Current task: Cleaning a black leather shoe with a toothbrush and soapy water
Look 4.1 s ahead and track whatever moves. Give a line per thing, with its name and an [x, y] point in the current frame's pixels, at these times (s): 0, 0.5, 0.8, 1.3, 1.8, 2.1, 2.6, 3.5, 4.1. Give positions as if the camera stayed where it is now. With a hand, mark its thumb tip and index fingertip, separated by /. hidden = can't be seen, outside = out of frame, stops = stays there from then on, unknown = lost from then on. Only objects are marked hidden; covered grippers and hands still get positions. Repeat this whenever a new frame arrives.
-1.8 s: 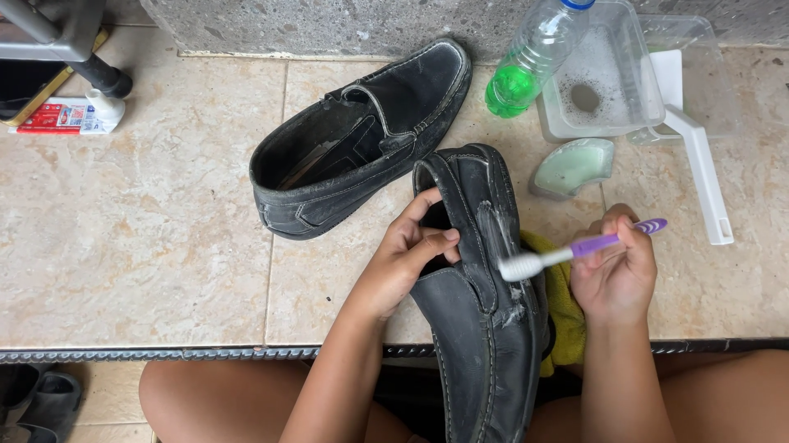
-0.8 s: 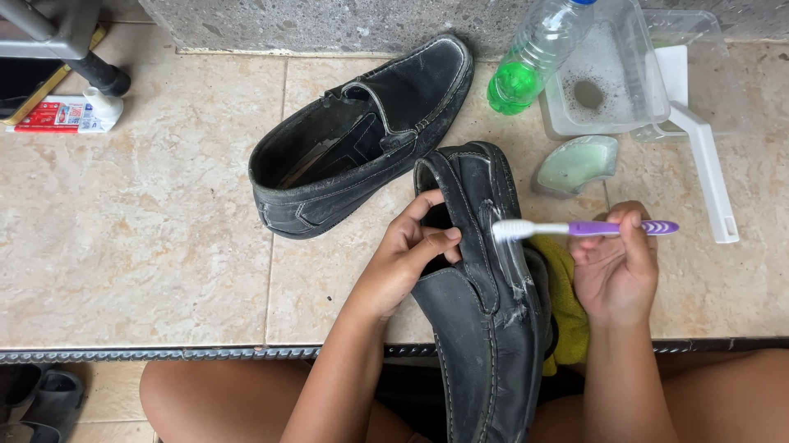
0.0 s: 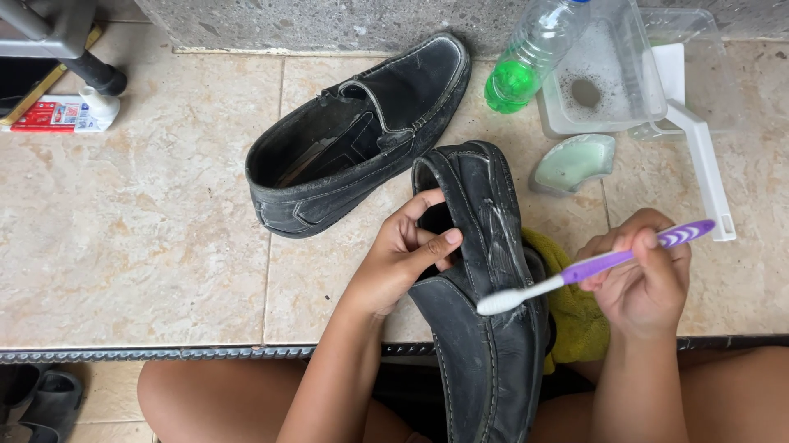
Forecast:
purple and white toothbrush: [592, 266] [594, 250] [644, 226] [678, 170] [672, 110] [669, 114] [679, 108] [658, 146] [577, 216]
right hand: [643, 238]/[623, 252] [647, 237]/[629, 244] [704, 225]/[684, 230] [707, 182]/[709, 165] [682, 123]/[689, 107] [681, 125]/[674, 108] [701, 108]/[689, 106] [690, 168]/[698, 165] [607, 215]/[600, 211]

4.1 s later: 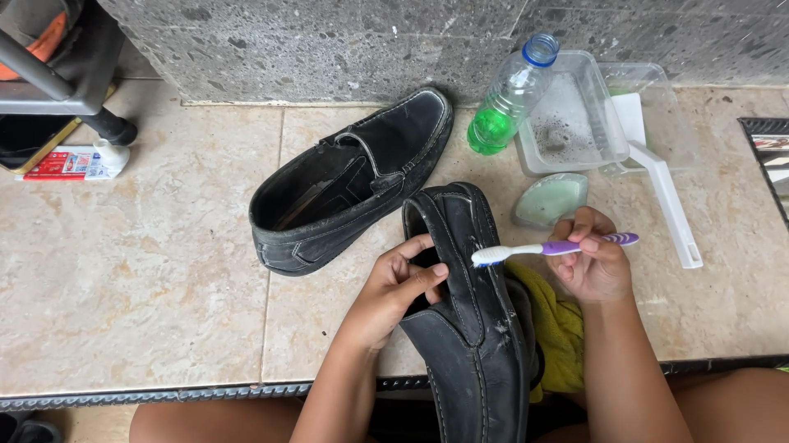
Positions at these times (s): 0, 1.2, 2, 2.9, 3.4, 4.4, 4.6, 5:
purple and white toothbrush: [557, 247] [540, 246] [538, 228] [559, 293] [538, 239] [552, 242] [552, 231] [554, 229]
left hand: [447, 272]/[452, 237] [440, 271]/[448, 238] [439, 271]/[448, 236] [439, 272]/[450, 238] [438, 269]/[448, 237] [431, 265]/[441, 245] stops
right hand: [584, 246]/[577, 243] [565, 245]/[559, 241] [562, 233]/[562, 223] [575, 285]/[576, 277] [563, 239]/[562, 237] [573, 239]/[577, 239] [573, 231]/[576, 230] [575, 233]/[581, 230]

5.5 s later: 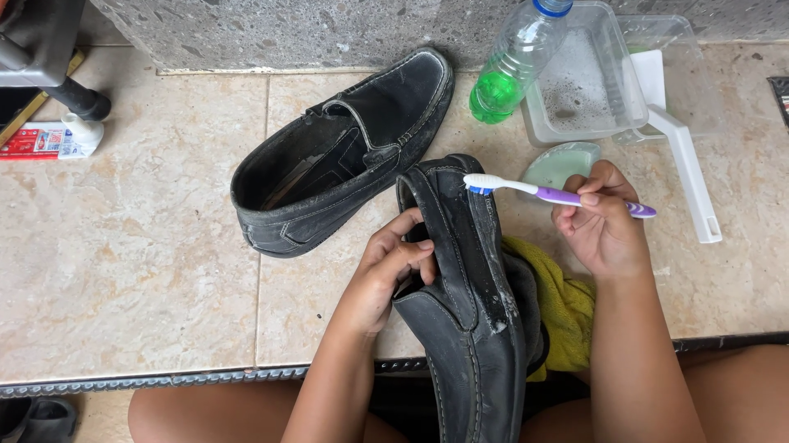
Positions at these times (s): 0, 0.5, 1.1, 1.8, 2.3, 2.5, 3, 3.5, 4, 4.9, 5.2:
purple and white toothbrush: [558, 196] [549, 200] [562, 191] [548, 186] [551, 174] [558, 171] [559, 171] [550, 173] [535, 190] [522, 168] [538, 191]
black leather loafer: [466, 308] [468, 309] [474, 308] [479, 308] stops
left hand: [429, 245]/[443, 219] [422, 242]/[444, 216] [420, 247]/[456, 214] [435, 254]/[457, 206] [435, 257]/[457, 207] [435, 257]/[457, 207] [438, 259]/[462, 208] [440, 258]/[471, 215] [432, 259]/[457, 209] [438, 257]/[460, 206] [425, 261]/[451, 214]
right hand: [581, 199]/[588, 198] [571, 205]/[579, 202] [597, 177]/[585, 181] [589, 168]/[569, 176] [594, 157]/[575, 164] [599, 157]/[587, 162] [599, 160]/[583, 165] [583, 164]/[575, 167] [573, 173]/[555, 180] [556, 153]/[538, 159] [569, 159]/[550, 169]

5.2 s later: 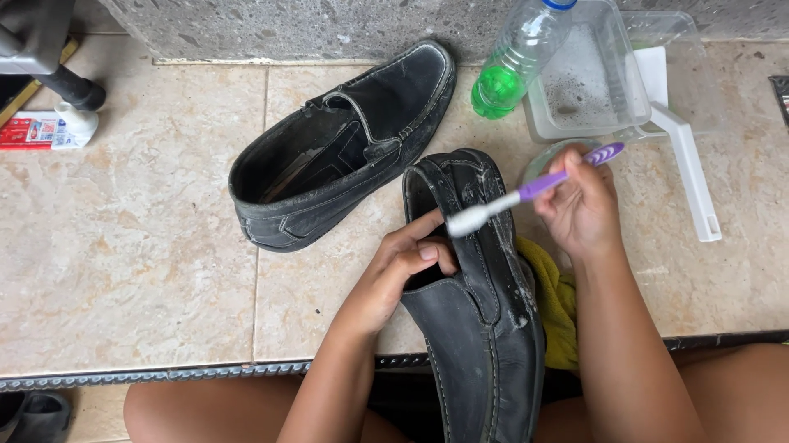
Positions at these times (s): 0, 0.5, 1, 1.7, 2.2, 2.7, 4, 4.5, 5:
purple and white toothbrush: [538, 187] [540, 217] [554, 226] [646, 104] [635, 115] [640, 123] [560, 208] [546, 195] [522, 164]
left hand: [424, 256]/[450, 209] [426, 249]/[456, 203] [427, 251]/[457, 203] [408, 237]/[457, 212] [411, 239]/[451, 216] [413, 238]/[451, 217] [400, 238]/[447, 212] stops
right hand: [569, 156]/[551, 165] [568, 182]/[551, 199] [584, 192]/[571, 210] [661, 103]/[646, 101] [654, 115]/[645, 107] [670, 138]/[659, 128] [611, 185]/[589, 193] [597, 173]/[572, 182] [572, 160]/[549, 155]

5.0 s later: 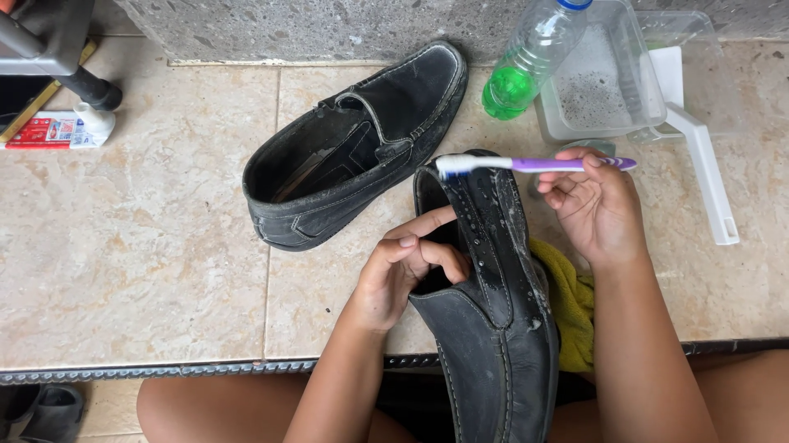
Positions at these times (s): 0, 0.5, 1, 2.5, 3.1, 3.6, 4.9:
purple and white toothbrush: [535, 165] [565, 172] [569, 180] [563, 199] [587, 253] [595, 258] [595, 242]
right hand: [586, 161]/[562, 156] [612, 153]/[596, 161] [617, 160]/[607, 169] [610, 171]/[591, 183] [636, 212]/[612, 231] [644, 215]/[623, 237] [637, 204]/[620, 223]

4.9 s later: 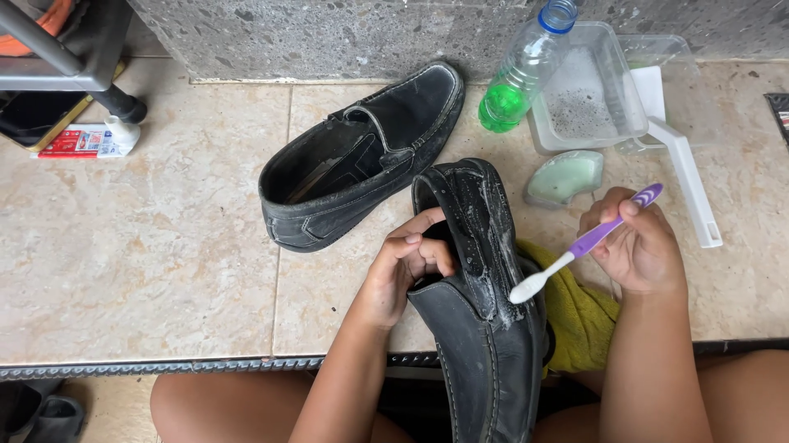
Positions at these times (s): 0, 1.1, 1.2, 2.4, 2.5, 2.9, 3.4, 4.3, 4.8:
purple and white toothbrush: [588, 241] [568, 229] [558, 223] [543, 211] [536, 182] [539, 186] [523, 162] [572, 190] [701, 129]
left hand: [417, 236]/[453, 216] [417, 234]/[453, 214] [415, 234]/[450, 216] [397, 226]/[449, 214] [392, 228]/[453, 207] [395, 226]/[453, 204] [396, 226]/[453, 204] [400, 225]/[454, 214] [407, 226]/[457, 215]
right hand: [625, 205]/[610, 223] [614, 198]/[595, 215] [607, 198]/[588, 209] [585, 180]/[567, 195] [582, 171]/[561, 174] [583, 164]/[560, 168] [569, 157]/[547, 156] [613, 167]/[606, 178] [741, 124]/[718, 122]

